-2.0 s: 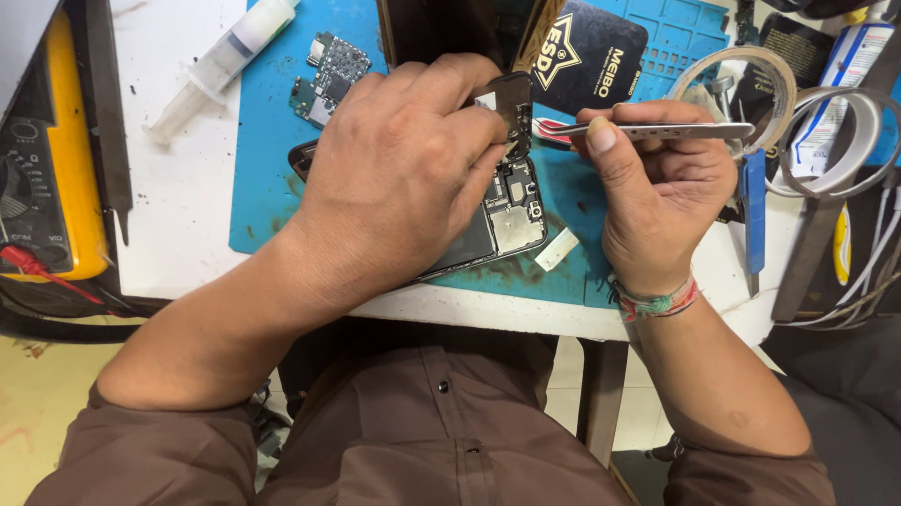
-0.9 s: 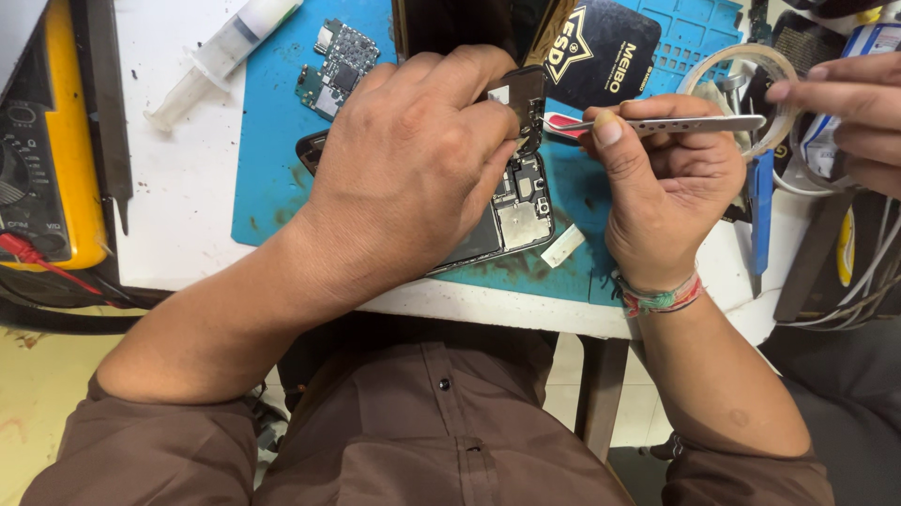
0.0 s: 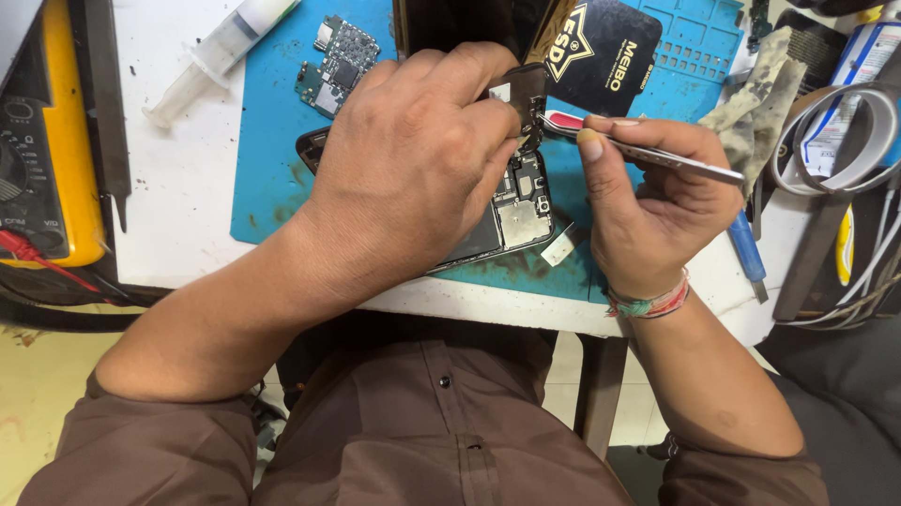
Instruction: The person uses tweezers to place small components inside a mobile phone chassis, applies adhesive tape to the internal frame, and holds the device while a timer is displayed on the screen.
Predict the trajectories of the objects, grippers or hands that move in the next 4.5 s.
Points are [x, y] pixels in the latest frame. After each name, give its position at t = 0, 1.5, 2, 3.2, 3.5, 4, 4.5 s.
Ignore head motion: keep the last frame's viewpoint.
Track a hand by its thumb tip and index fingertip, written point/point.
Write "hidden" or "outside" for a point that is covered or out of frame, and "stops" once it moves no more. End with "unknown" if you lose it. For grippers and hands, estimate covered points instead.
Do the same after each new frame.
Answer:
metal tweezers: [645, 153] [639, 169] [643, 166] [620, 135] [619, 128] [664, 100] [612, 83]
opened smartphone with attached display: [490, 191] [493, 194] [492, 194] [496, 203] [494, 205] [475, 214] [458, 210]
left hand: [504, 148]/[497, 134] [508, 144]/[495, 136] [508, 148]/[498, 136] [523, 133]/[534, 91] [530, 139]/[541, 50] [516, 159]/[543, 40] [510, 152]/[532, 60]
right hand: [593, 139]/[625, 124] [593, 148]/[623, 144] [596, 143]/[628, 136] [573, 140]/[594, 111] [574, 133]/[586, 113] [640, 90]/[653, 68] [639, 149]/[634, 105]

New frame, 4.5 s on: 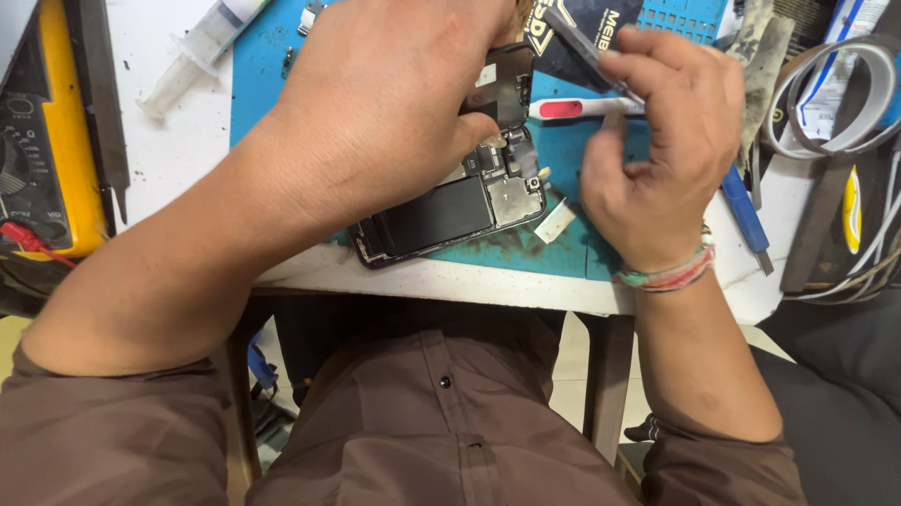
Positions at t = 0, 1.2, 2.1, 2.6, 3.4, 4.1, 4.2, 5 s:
metal tweezers: [588, 51] [624, 62] stops
opened smartphone with attached display: [443, 186] [440, 157] stops
white tape roll with tan core: hidden hidden hidden hidden hidden [623, 311] [623, 308] [645, 223]
left hand: [491, 125]/[502, 27] [492, 358]/[506, 334] [552, 335]/[556, 326] [550, 329]/[553, 321] [543, 339]/[549, 319] [580, 352]/[589, 351] [582, 343]/[593, 346] [642, 335]/[719, 282]
right hand: [620, 115]/[609, 69] outside outside outside [773, 394]/[782, 355] [664, 348]/[670, 311] [675, 355]/[681, 306] [687, 308]/[699, 282]

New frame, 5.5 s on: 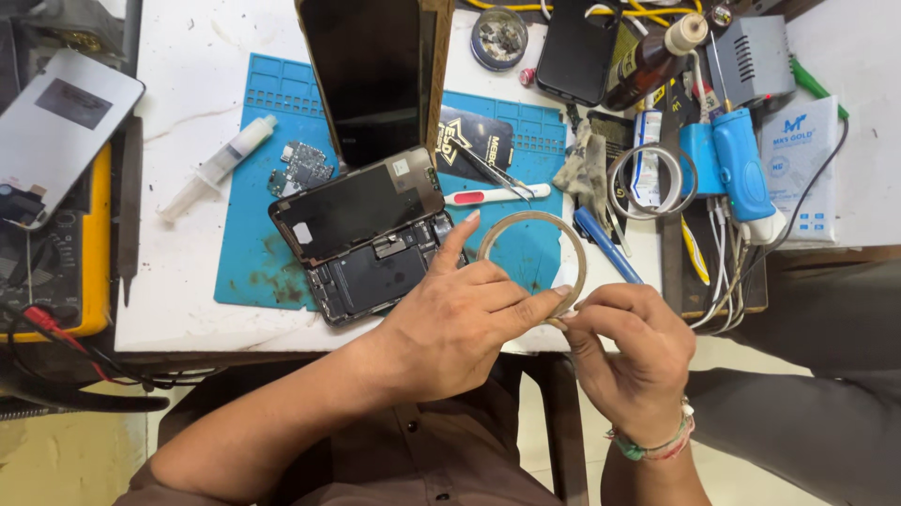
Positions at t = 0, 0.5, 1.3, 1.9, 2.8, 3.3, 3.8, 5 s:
white tape roll with tan core: [532, 264] [528, 255] [537, 256] [546, 269] [604, 205] stops
small piece of white tape: hidden hidden hidden hidden [583, 302] [454, 299] [450, 309] [424, 194]
left hand: [501, 322]/[565, 288] [501, 320]/[562, 279] [511, 310]/[559, 275] [513, 341]/[567, 296] [519, 338]/[537, 311] [437, 308]/[455, 284] [433, 318]/[441, 305] [382, 238]/[346, 177]
right hand: [566, 316]/[579, 311] [561, 311]/[586, 314] [553, 317]/[576, 319] [577, 312]/[589, 318] [582, 312]/[590, 294] [487, 351]/[469, 290] [461, 353]/[466, 291] [437, 199]/[448, 162]

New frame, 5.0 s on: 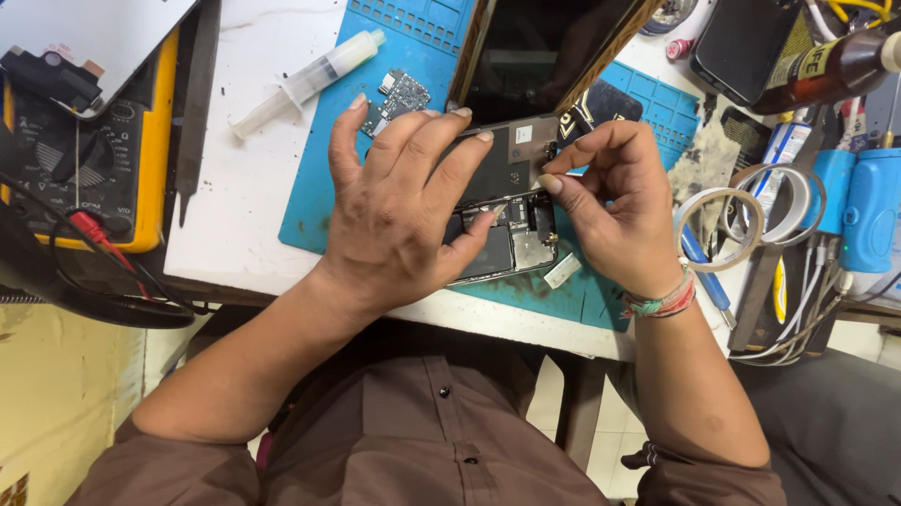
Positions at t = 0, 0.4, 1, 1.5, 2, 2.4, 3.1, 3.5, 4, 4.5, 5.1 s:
blue utility knife: [705, 273] [705, 273] [705, 273] [705, 273] [705, 273] [705, 273] [705, 273] [705, 273] [699, 275] [853, 304] [638, 226]
left hand: [491, 215]/[479, 138] [490, 217]/[480, 135] [492, 217]/[479, 149] [481, 234]/[467, 140] [439, 232]/[427, 133] [440, 230]/[429, 136] [443, 228]/[433, 137] stops
right hand: [550, 182]/[583, 146] [546, 183]/[579, 149] [536, 183]/[573, 145] [551, 184]/[600, 124] [545, 178]/[576, 132] [549, 171]/[578, 132] [540, 184]/[578, 128] [554, 195]/[597, 124] [696, 303]/[722, 291] [770, 323]/[778, 313] [603, 203]/[602, 184]

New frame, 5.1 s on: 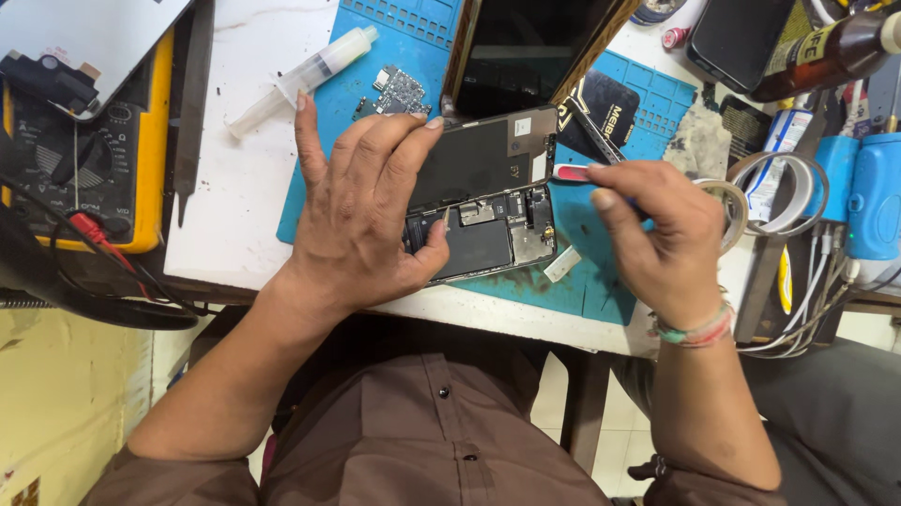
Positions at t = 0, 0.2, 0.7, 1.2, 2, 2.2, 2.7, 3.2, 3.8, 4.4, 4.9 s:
blue utility knife: [641, 214] [625, 196] [647, 185] [647, 183] [651, 188] [651, 190] [646, 186] stops
right hand: [605, 191]/[604, 171] [581, 178]/[581, 169] [568, 182]/[565, 174] [571, 185]/[561, 176] [568, 191]/[560, 183] stops

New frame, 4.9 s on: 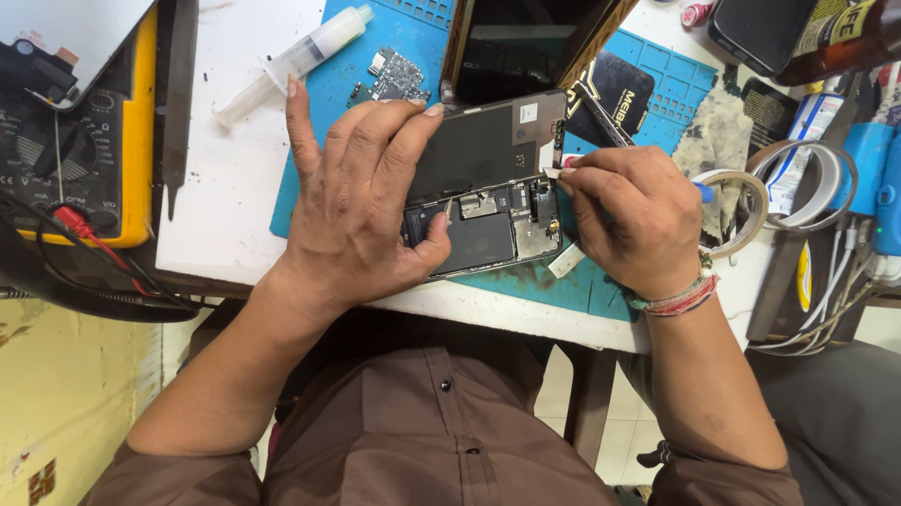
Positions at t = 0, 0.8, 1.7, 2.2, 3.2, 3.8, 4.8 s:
blue utility knife: [655, 186] [654, 190] [651, 192] [650, 193] [685, 210] hidden [740, 196]
small piece of white tape: [546, 156] [546, 156] [546, 156] [546, 156] [548, 158] [564, 146] hidden
right hand: [570, 181]/[574, 175] [570, 188]/[570, 179] [568, 190]/[571, 184] [570, 189]/[573, 179] [568, 191]/[553, 170] [588, 158]/[588, 151] [609, 199]/[620, 152]

